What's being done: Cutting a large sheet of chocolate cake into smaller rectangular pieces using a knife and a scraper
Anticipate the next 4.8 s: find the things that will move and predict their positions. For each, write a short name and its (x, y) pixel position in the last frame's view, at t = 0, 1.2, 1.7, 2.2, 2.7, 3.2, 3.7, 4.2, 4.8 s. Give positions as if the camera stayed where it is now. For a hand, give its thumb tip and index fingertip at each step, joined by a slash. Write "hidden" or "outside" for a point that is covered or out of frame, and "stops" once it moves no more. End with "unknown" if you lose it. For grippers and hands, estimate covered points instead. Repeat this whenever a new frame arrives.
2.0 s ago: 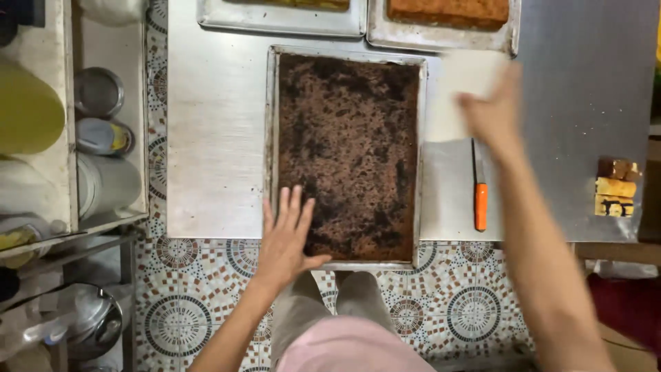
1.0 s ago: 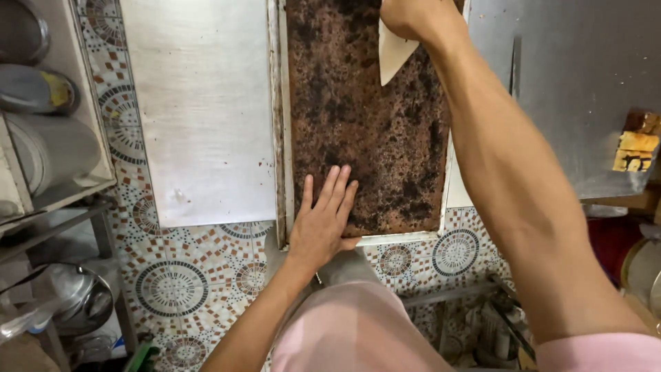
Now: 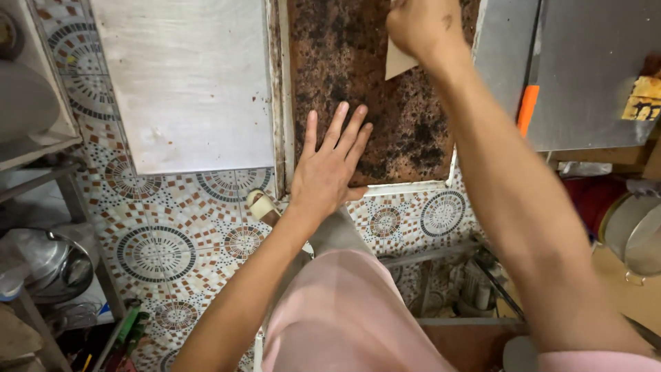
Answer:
white plastic scraper: (399, 54) (391, 139) outside outside outside (442, 15) (439, 97) (428, 138) outside
left hand: (366, 194)/(371, 123) (370, 188)/(370, 122) (394, 204)/(394, 125) (399, 195)/(402, 125) (398, 196)/(403, 122) (402, 194)/(411, 123) (406, 191)/(410, 124) (408, 193)/(409, 124) (395, 201)/(392, 122)
right hand: (411, 6)/(407, 21) (389, 139)/(404, 101) outside outside unknown

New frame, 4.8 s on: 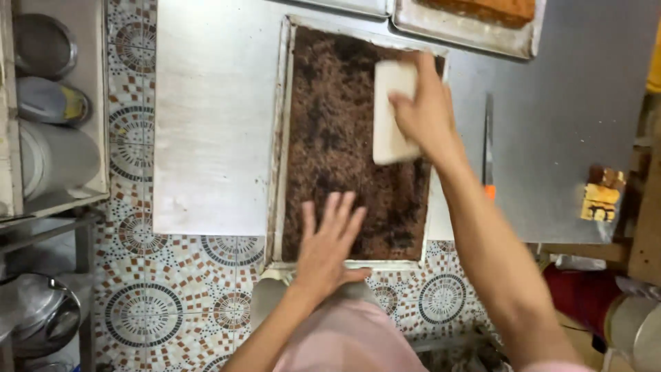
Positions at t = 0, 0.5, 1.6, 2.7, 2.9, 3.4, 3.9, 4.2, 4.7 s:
white plastic scraper: (393, 114) (351, 65) hidden (331, 229) (326, 242) (336, 240) (446, 173) (440, 105) (540, 81)
metal tray of chocolate cake: (359, 150) (359, 150) (359, 150) (359, 150) (359, 150) (359, 150) (341, 151) (342, 162) (374, 136)
left hand: (367, 275)/(361, 207) (323, 278)/(302, 208) (322, 264)/(310, 202) (327, 261)/(306, 202) (324, 261)/(307, 201) (319, 272)/(312, 208) (269, 251)/(268, 246) (356, 280)/(354, 277) (446, 253)/(442, 250)
right hand: (398, 100)/(406, 68) (364, 33)/(356, 9) unknown

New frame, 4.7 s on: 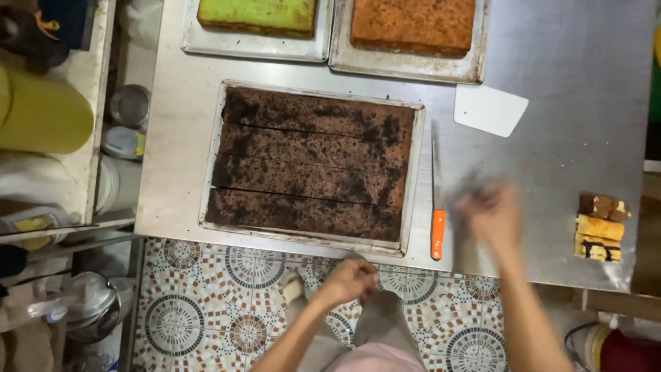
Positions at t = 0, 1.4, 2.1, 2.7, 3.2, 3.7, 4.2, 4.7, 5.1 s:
orange-handled knife: (438, 193) (313, 134) (312, 136) (318, 130) (313, 132) (312, 135) (305, 146) (301, 163) (302, 164)
left hand: (377, 276)/(378, 274) (322, 108)/(323, 95) (324, 111)/(323, 95) (323, 109)/(325, 93) (324, 108)/(324, 94) (324, 105)/(323, 92) (293, 213)/(300, 163) (297, 212)/(310, 186) (291, 216)/(307, 185)
right hand: (463, 193)/(486, 187) (312, 188)/(322, 157) (315, 189)/(325, 160) (316, 189)/(327, 159) (314, 186)/(327, 158) (313, 191)/(326, 163) (307, 193)/(321, 164) (304, 203)/(318, 173) (303, 204)/(318, 175)

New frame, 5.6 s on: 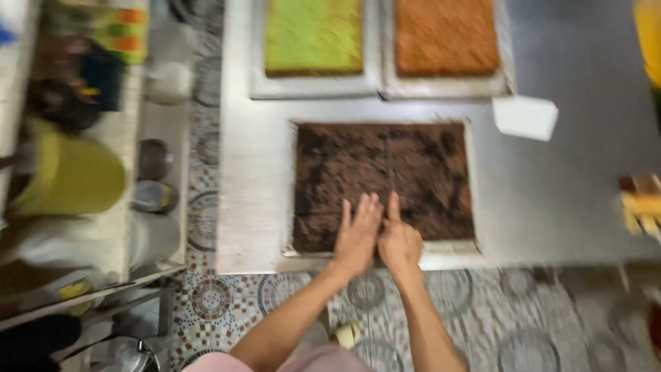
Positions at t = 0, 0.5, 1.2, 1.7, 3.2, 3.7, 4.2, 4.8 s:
orange-handled knife: (393, 182) (395, 203) (396, 232) (399, 262) (362, 149) (374, 152) stops
left hand: (367, 253)/(380, 208) (374, 243)/(383, 206) (385, 247)/(384, 207) (388, 246)/(383, 205) (317, 215)/(315, 178) (288, 149)/(290, 138) (366, 139)/(364, 121) (369, 133)/(365, 118)
right hand: (387, 223)/(394, 197) (391, 246)/(399, 216) (395, 278)/(402, 248) (405, 314)/(407, 282) (353, 193)/(363, 165) (367, 194)/(375, 165) (370, 193)/(376, 165) (371, 199)/(380, 170)

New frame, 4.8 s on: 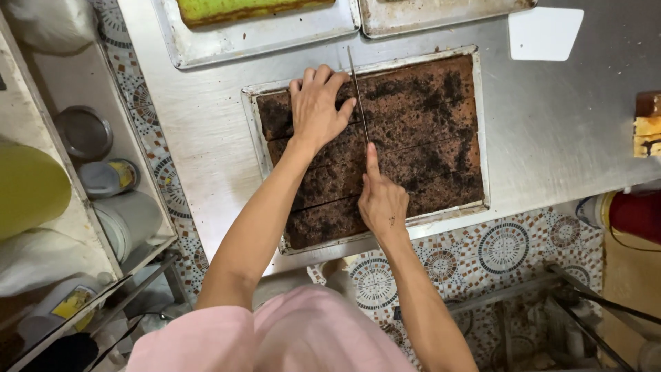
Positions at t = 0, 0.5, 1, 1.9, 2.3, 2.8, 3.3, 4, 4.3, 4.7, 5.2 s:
orange-handled knife: (365, 126) (364, 125) (364, 126) (363, 126) (363, 127) (363, 127) (368, 145) (362, 140) (370, 166) (377, 204) (384, 227)
left hand: (354, 100)/(346, 79) (277, 84)/(302, 91) (283, 73)/(305, 90) (288, 98)/(297, 99) (349, 94)/(343, 74) (351, 95)/(343, 79) (350, 96)/(344, 81) (357, 246)/(350, 182) (358, 218)/(357, 180) (373, 231)/(357, 183) (374, 231)/(360, 183)
right hand: (367, 178)/(374, 146) (365, 176)/(373, 145) (365, 177)/(374, 146) (365, 177)/(373, 147) (365, 178)/(372, 148) (366, 179)/(372, 147) (375, 193)/(378, 161) (364, 189)/(367, 155) (373, 212)/(376, 179) (382, 250)/(383, 217) (392, 277)/(390, 240)

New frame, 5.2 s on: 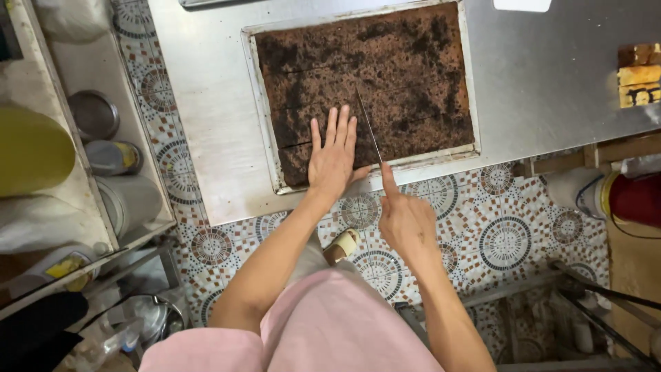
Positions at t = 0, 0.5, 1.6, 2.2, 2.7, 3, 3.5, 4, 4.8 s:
orange-handled knife: (377, 148) (380, 168) (416, 224) (404, 48) (398, 50) (399, 50) (400, 50) (399, 60) (396, 60)
left hand: (368, 169)/(355, 117) (373, 168)/(356, 118) (364, 168)/(353, 116) (370, 166)/(358, 114) (367, 169)/(358, 114) (364, 169)/(360, 112) (362, 168)/(361, 111) outside (410, 9)/(420, 6)
right hand: (385, 198)/(383, 164) (385, 221)/(384, 187) (415, 270)/(424, 242) (406, 100)/(411, 64) (400, 101)/(405, 67) (400, 100)/(406, 65) (402, 101)/(406, 66) (400, 110)/(408, 71) (400, 113)/(405, 74)

